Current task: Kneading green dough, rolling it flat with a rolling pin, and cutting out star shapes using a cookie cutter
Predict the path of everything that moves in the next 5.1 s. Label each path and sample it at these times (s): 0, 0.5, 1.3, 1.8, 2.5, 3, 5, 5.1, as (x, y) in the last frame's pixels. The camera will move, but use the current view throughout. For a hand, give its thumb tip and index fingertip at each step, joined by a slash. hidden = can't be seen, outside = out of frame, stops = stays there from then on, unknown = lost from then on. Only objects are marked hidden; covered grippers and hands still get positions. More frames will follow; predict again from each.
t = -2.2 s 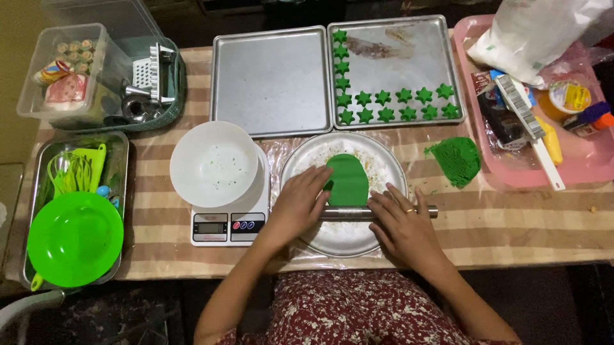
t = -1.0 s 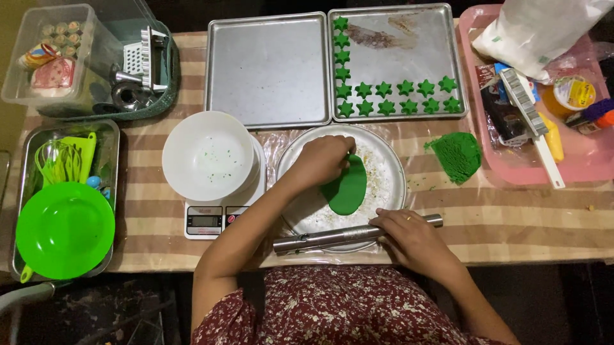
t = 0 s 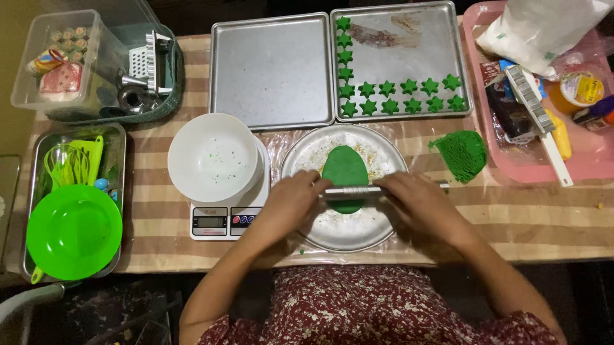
steel rolling pin: (363, 193) (354, 170) (351, 177) (350, 189) (352, 198) (353, 197) (577, 149) (581, 148)
left hand: (320, 208)/(328, 190) (331, 158)/(331, 134) (319, 142)/(320, 122) (324, 171)/(324, 145) (331, 171)/(328, 146) (326, 161)/(318, 139) (299, 147)/(301, 149) (277, 134)/(286, 132)
right hand: (386, 206)/(380, 190) (363, 160)/(364, 130) (361, 153)/(364, 121) (364, 180)/(363, 147) (367, 185)/(371, 148) (370, 181)/(374, 146) (608, 191)/(604, 206) (606, 190)/(597, 179)

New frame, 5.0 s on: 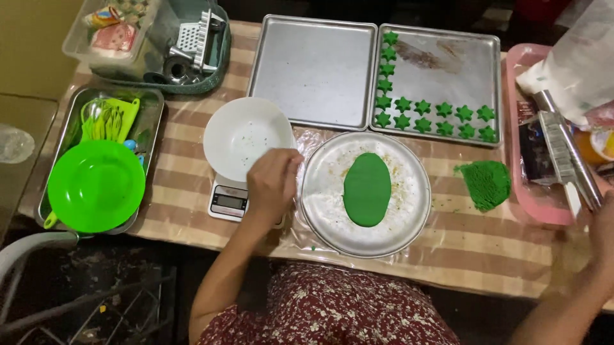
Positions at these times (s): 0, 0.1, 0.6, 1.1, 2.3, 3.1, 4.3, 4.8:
steel rolling pin: (571, 153) (574, 153) (549, 122) stops
metal cookie cutter with black handle: (545, 149) (545, 149) (545, 149) (506, 103) (345, 187) (345, 187) (345, 197) (345, 197)
left hand: (297, 157)/(300, 158) (276, 144)/(285, 143) (217, 84)/(220, 73) (328, 204)/(331, 187) (335, 191)/(330, 166) (335, 195)/(327, 165) (376, 163)/(386, 151) (366, 158)/(388, 147)
right hand: (603, 195)/(599, 209) (600, 194)/(591, 183) (529, 148)/(527, 138) (497, 123)/(496, 122) (351, 196)/(350, 182) (365, 196)/(362, 180) (371, 223)/(370, 173) (361, 209)/(369, 177)

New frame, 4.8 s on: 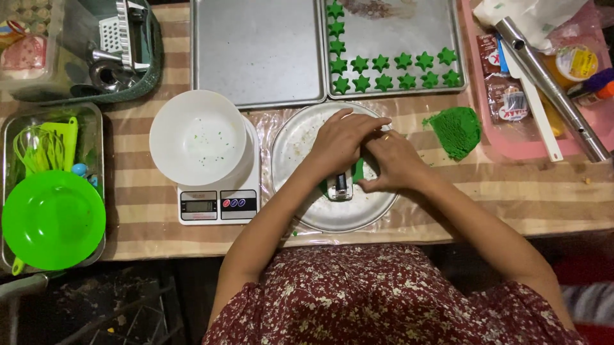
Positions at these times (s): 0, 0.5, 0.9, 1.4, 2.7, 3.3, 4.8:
long green dough scrap: hidden (365, 160) (368, 143) hidden (427, 150) stops
left hand: (363, 131)/(387, 119) (360, 131)/(386, 116) (353, 127)/(378, 110) (347, 128)/(373, 110) (331, 133)/(328, 117) (328, 161)/(324, 132) (339, 210)/(321, 141)
right hand: (357, 184)/(366, 151) (364, 175)/(364, 148) (362, 162)/(364, 143) (375, 127)/(370, 111) (356, 171)/(328, 165) (359, 177)/(328, 165) (357, 178)/(326, 163)

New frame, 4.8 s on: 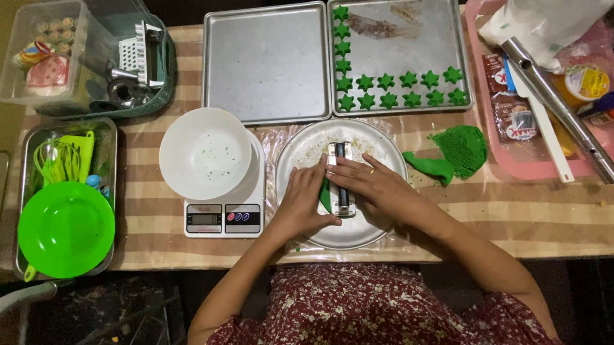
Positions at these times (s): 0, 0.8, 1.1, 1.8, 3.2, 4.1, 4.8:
metal cookie cutter with black handle: (342, 179) (341, 181) (341, 176) (343, 192) (340, 181) (389, 147) (544, 93)
small green dough scrap: hidden (320, 185) (410, 168) (425, 147) stops
left hand: (341, 226)/(325, 157) (337, 196)/(341, 154) (421, 199)/(431, 131) (386, 153)/(396, 131) (313, 170)/(317, 143) (313, 192)/(321, 155) (322, 162)/(326, 149)
right hand: (360, 194)/(329, 179) (361, 188)/(345, 154) (412, 137)/(399, 155) (360, 235)/(355, 226) (354, 182)/(350, 136) (394, 145)/(393, 80) (559, 94)/(573, 52)

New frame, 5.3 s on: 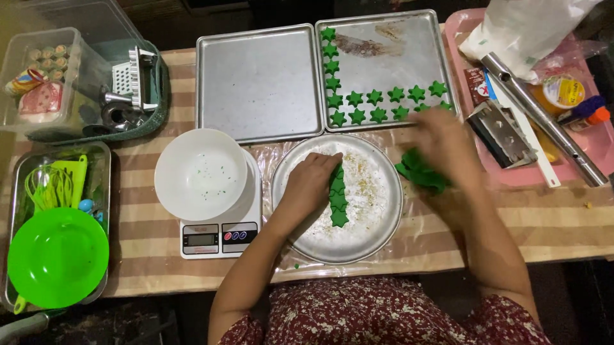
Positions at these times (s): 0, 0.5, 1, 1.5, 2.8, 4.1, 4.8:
green dough star: (338, 172) (336, 170) (337, 171) (341, 167) (342, 155) stops
left hand: (325, 178)/(341, 158) (333, 176)/(339, 145) (323, 174)/(331, 150) (334, 181)/(338, 154) (333, 184)/(332, 166) (348, 197)/(340, 163) (338, 191)/(340, 181)
right hand: (415, 135)/(409, 118) (350, 172)/(345, 168) (336, 179)/(336, 165) (342, 174)/(338, 162) (337, 180)/(329, 159) (338, 182)/(336, 170) (362, 182)/(356, 177)

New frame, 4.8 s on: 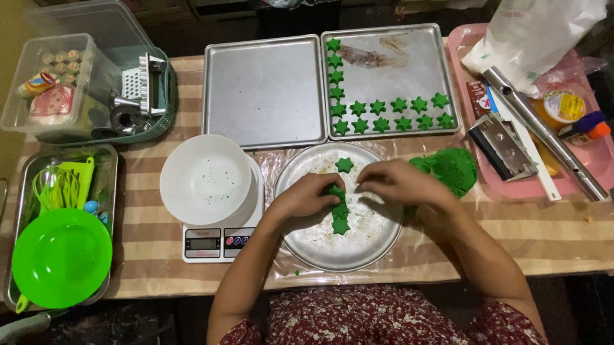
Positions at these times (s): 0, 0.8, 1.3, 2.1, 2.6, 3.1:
flattened green dough: (340, 210) (342, 198) (344, 191) (340, 187) (344, 188) (345, 180)
left hand: (340, 200)/(342, 189) (342, 195)/(340, 178) (340, 188)/(341, 175) (340, 192)/(338, 176) (339, 188)/(341, 173) (349, 186)/(347, 179)
right hand: (363, 191)/(358, 186) (341, 194)/(342, 177) (343, 182)/(347, 169) (358, 163)/(361, 154) (358, 201)/(348, 192) (353, 183)/(348, 180)

